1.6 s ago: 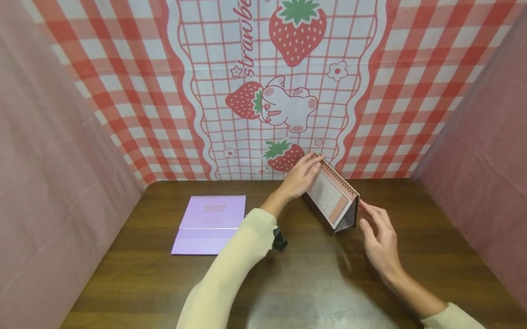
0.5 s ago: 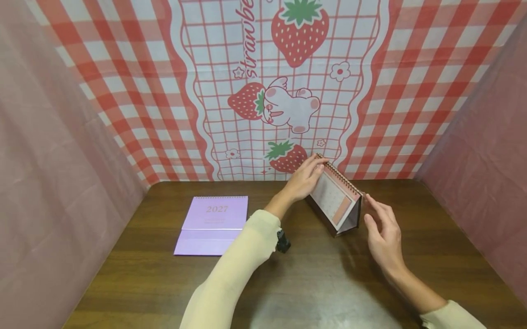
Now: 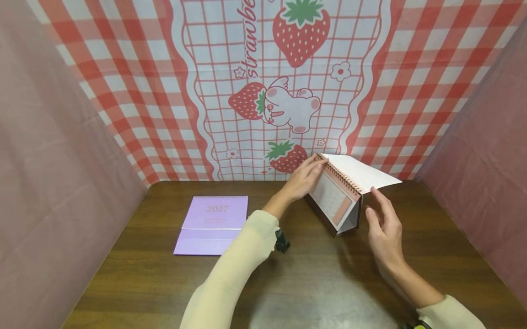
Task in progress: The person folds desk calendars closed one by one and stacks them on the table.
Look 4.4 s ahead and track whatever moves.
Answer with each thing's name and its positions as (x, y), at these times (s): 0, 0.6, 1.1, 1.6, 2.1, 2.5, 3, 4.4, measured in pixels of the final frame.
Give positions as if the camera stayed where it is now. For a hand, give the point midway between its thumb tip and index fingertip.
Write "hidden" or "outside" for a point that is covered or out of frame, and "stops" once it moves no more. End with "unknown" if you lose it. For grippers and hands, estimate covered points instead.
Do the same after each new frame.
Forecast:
brown 2027 desk calendar: (338, 194) (338, 192) (336, 189) (332, 192) (330, 190) (327, 189) (328, 191) (336, 195)
left hand: (328, 163) (324, 156) (311, 138) (302, 135) (295, 149) (292, 153) (298, 164) (329, 161)
right hand: (373, 198) (371, 196) (367, 198) (358, 202) (355, 206) (355, 209) (354, 211) (372, 209)

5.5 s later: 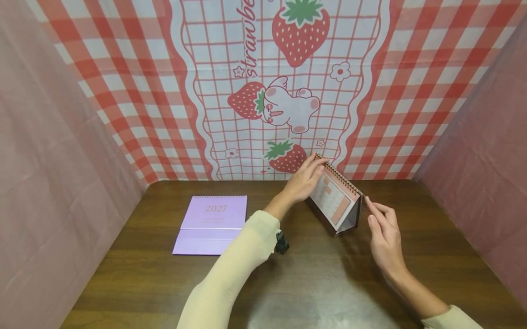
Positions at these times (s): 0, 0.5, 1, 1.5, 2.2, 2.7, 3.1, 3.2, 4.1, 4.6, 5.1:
left hand: (330, 162) (329, 163) (329, 163) (329, 163) (310, 141) (300, 145) (294, 150) (292, 154) (300, 167) (304, 170) (310, 168)
right hand: (372, 206) (374, 198) (373, 194) (370, 193) (362, 198) (355, 202) (353, 204) (353, 205) (353, 211) (354, 213) (365, 205)

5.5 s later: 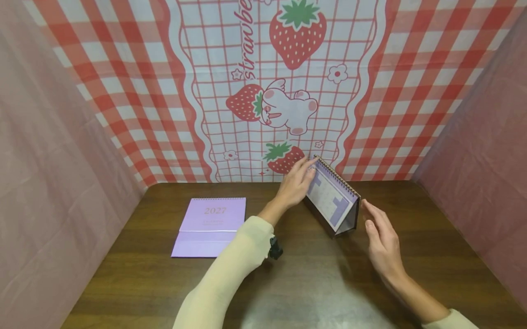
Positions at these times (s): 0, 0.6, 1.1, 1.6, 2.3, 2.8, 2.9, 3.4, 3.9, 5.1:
left hand: (321, 164) (328, 167) (329, 166) (329, 167) (329, 167) (328, 166) (328, 166) (328, 167) (327, 166) (305, 142)
right hand: (369, 210) (366, 209) (368, 206) (368, 205) (369, 202) (370, 197) (370, 196) (369, 194) (365, 194) (359, 199)

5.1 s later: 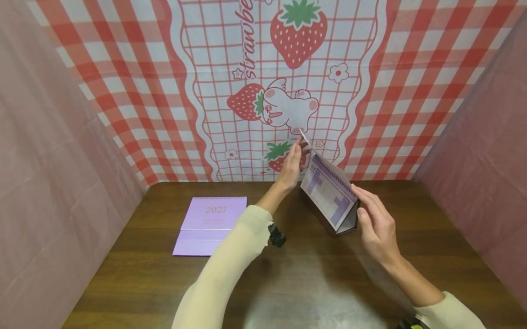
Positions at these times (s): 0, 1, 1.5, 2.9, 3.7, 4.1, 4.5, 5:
left hand: (305, 141) (293, 159) (306, 168) (329, 169) (337, 171) stops
right hand: (359, 198) (352, 211) (351, 214) (368, 208) (366, 207) (368, 206) (368, 199) (367, 196)

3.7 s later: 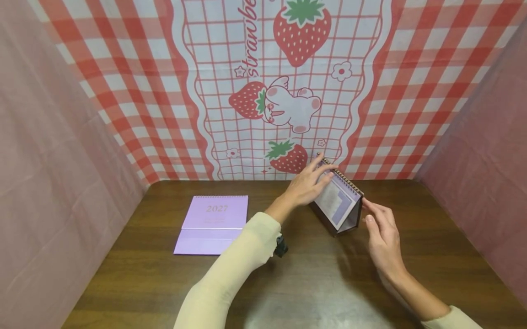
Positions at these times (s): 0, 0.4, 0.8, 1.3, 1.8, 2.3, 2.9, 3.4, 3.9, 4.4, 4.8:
brown 2027 desk calendar: (337, 196) (338, 196) (338, 196) (338, 195) (339, 194) (339, 192) (337, 189) (332, 193) (330, 191) (324, 188) (323, 189)
left hand: (339, 170) (339, 170) (337, 170) (337, 171) (338, 173) (338, 173) (328, 153) (308, 135) (300, 142) (289, 151) (289, 158)
right hand: (369, 207) (370, 205) (371, 199) (370, 196) (370, 193) (370, 191) (367, 190) (360, 197) (355, 201) (345, 211) (342, 218)

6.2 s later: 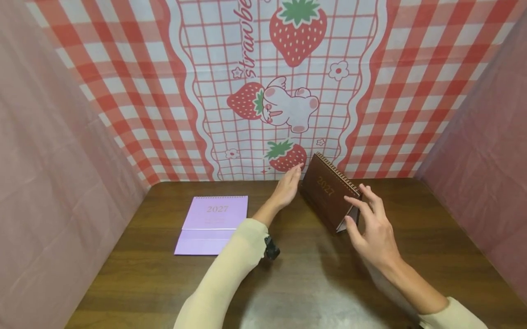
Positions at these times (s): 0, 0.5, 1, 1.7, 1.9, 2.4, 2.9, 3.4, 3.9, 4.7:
left hand: (306, 166) (311, 167) (309, 167) (304, 170) (304, 171) (302, 170) (304, 167) (304, 170) (302, 175) (300, 175)
right hand: (351, 207) (354, 202) (355, 199) (359, 191) (359, 190) (361, 190) (357, 197) (359, 194) (360, 190) (357, 196)

